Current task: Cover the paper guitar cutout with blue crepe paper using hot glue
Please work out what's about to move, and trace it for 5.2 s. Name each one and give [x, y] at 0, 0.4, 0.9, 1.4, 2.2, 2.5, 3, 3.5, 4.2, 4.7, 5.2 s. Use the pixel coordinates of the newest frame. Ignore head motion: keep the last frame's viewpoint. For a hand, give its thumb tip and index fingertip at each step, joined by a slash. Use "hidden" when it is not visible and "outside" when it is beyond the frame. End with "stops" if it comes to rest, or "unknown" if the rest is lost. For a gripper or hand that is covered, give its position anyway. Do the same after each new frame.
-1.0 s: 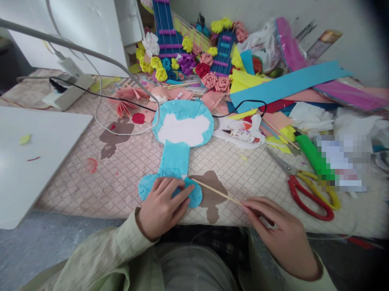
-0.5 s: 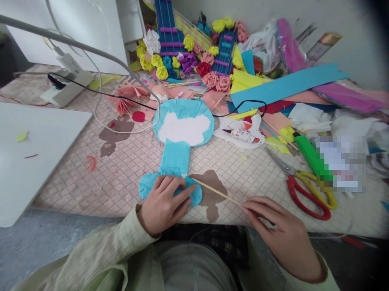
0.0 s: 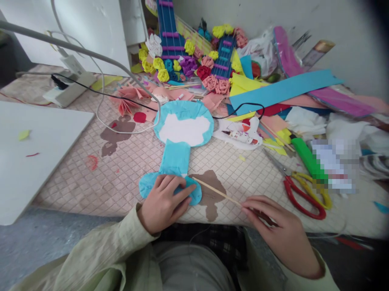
thin wooden stick: [226, 196] [236, 193] [248, 195] [258, 198] [258, 198] [255, 198] [229, 196] [229, 195] [229, 195] stops
left hand: [188, 200]/[196, 188] [187, 183]/[195, 178] [194, 181]/[193, 181] [193, 179]/[193, 181] [195, 177]/[195, 182] [197, 175]/[196, 181] [186, 178]/[187, 178] [190, 179]/[190, 178] stops
right hand: [248, 210]/[242, 208] [252, 204]/[244, 198] [260, 206]/[253, 198] [267, 206]/[259, 198] [269, 208]/[260, 201] [268, 208]/[259, 201] [249, 206]/[240, 203] [249, 205]/[240, 201] [250, 205]/[240, 201] [246, 206]/[237, 203] [246, 206]/[235, 204]

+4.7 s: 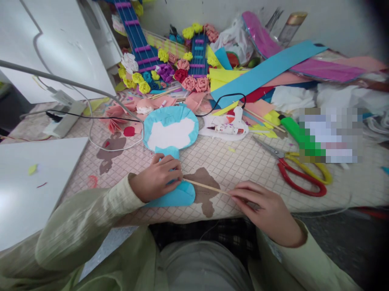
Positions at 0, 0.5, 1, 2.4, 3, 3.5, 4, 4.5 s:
thin wooden stick: [219, 191] [218, 192] [218, 191] [223, 192] [231, 189] [233, 189] stops
right hand: [237, 197]/[229, 195] [237, 196]/[227, 196] [236, 196]/[227, 196] [244, 198]/[235, 197] [253, 197]/[244, 195] [258, 199]/[248, 196] stops

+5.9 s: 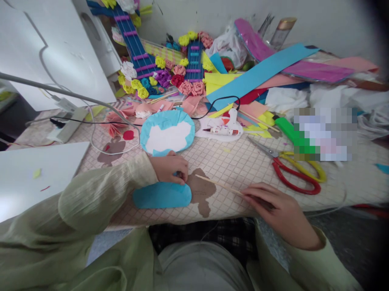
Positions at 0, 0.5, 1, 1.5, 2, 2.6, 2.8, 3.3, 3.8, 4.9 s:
blue crepe-covered paper guitar cutout: [164, 158] [164, 158] [164, 158] [162, 161] [162, 161] [163, 161] [161, 161] [160, 145] stops
thin wooden stick: [230, 189] [230, 189] [236, 190] [241, 182] [293, 151] hidden hidden hidden hidden hidden
white hot glue gun: [221, 131] [221, 131] [221, 131] [221, 131] [221, 131] [221, 131] [221, 132] [235, 102] [254, 70] [235, 96]
left hand: [184, 184]/[184, 184] [184, 184]/[183, 184] [182, 174]/[185, 177] [176, 200]/[186, 191] [162, 211]/[158, 180] [157, 207]/[150, 179] [156, 207]/[148, 179] [162, 190]/[155, 167] [159, 186]/[153, 161] [182, 165]/[185, 167]
right hand: [249, 197]/[242, 194] [249, 198]/[242, 195] [253, 199]/[246, 194] [255, 191]/[249, 187] [302, 155]/[295, 149] [239, 119]/[224, 119] [232, 119]/[219, 121] [241, 98]/[233, 93] [244, 87]/[241, 89] [228, 114]/[230, 115]

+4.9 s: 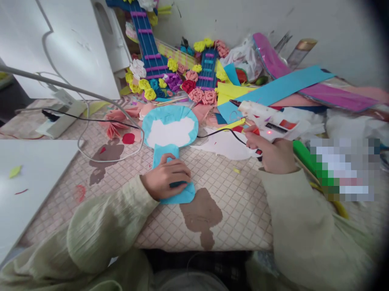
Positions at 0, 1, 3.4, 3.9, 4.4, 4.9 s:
white hot glue gun: [270, 120] [272, 138] [209, 190] [208, 190] [209, 190] [211, 189]
left hand: [187, 183]/[190, 185] [185, 183]/[180, 182] [171, 174]/[177, 174] stops
right hand: [247, 133]/[248, 134] [245, 147]/[240, 140] [213, 188]/[220, 188] [214, 188]/[222, 189] [213, 189]/[219, 188] [216, 189]/[226, 188]

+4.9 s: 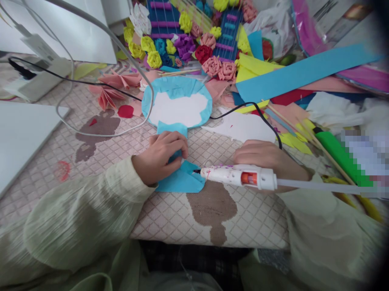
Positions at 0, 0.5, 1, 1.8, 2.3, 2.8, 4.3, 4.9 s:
thin wooden stick: hidden hidden hidden hidden hidden hidden [241, 165] [224, 171]
white hot glue gun: [239, 176] [240, 174] [241, 172] [252, 161] [249, 137] [242, 134] [248, 133] [248, 133]
left hand: [179, 157]/[184, 160] [179, 157]/[184, 161] [178, 157]/[183, 161] [177, 156]/[183, 159] [175, 144]/[182, 142] [174, 147]/[182, 144] [178, 153]/[183, 146] [182, 159]/[184, 146]
right hand: [237, 177]/[249, 178] [240, 175]/[255, 176] [240, 173]/[252, 174] [253, 166]/[256, 163] [268, 131]/[256, 125] [285, 131]/[264, 117] [250, 173]/[231, 165] [228, 175]/[213, 171]

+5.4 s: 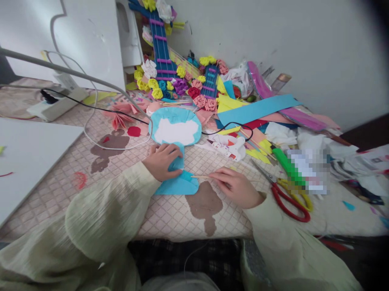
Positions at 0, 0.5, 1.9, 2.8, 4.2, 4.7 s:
thin wooden stick: [213, 177] [214, 177] [211, 182] [213, 178] [212, 180] [213, 186]
right hand: [218, 180]/[207, 177] [219, 182]/[208, 177] [216, 186]/[205, 181] [219, 183]/[209, 177] [217, 186]/[207, 179] [217, 190]/[206, 185]

